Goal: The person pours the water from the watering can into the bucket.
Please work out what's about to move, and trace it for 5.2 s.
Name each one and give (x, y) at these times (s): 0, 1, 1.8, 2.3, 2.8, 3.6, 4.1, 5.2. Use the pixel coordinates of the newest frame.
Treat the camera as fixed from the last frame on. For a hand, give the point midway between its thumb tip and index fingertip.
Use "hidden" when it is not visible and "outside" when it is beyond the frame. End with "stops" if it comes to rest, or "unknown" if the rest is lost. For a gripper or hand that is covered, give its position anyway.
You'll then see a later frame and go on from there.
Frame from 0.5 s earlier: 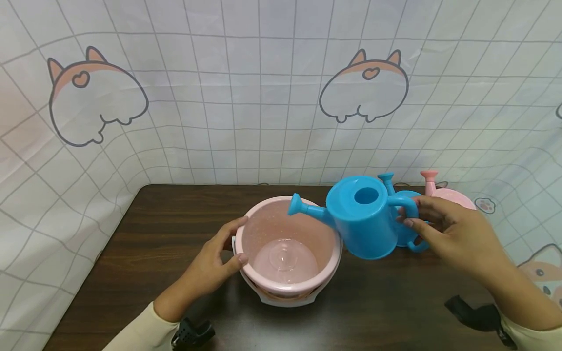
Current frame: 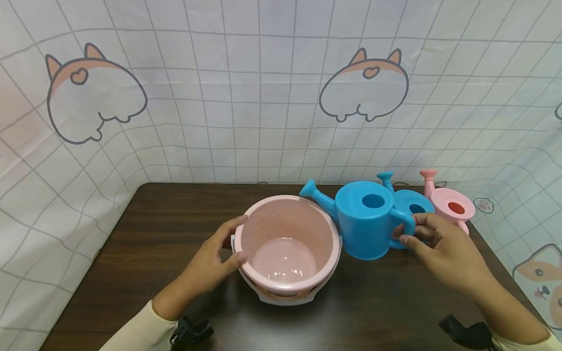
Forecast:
right hand: (394, 231) (378, 226) (374, 227) (372, 234) (376, 233) (420, 229) (421, 233) (415, 234)

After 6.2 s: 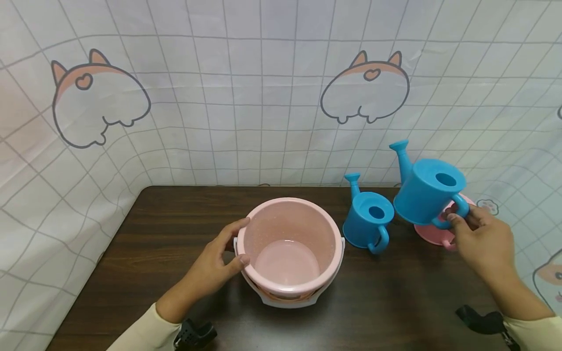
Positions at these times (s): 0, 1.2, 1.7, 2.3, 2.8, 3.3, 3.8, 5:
blue watering can: (429, 192) (406, 195) (391, 204) (382, 215) (379, 220) (376, 225) (371, 227) (364, 225)
right hand: (445, 208) (432, 211) (422, 215) (418, 220) (413, 221) (414, 221) (409, 220) (396, 209)

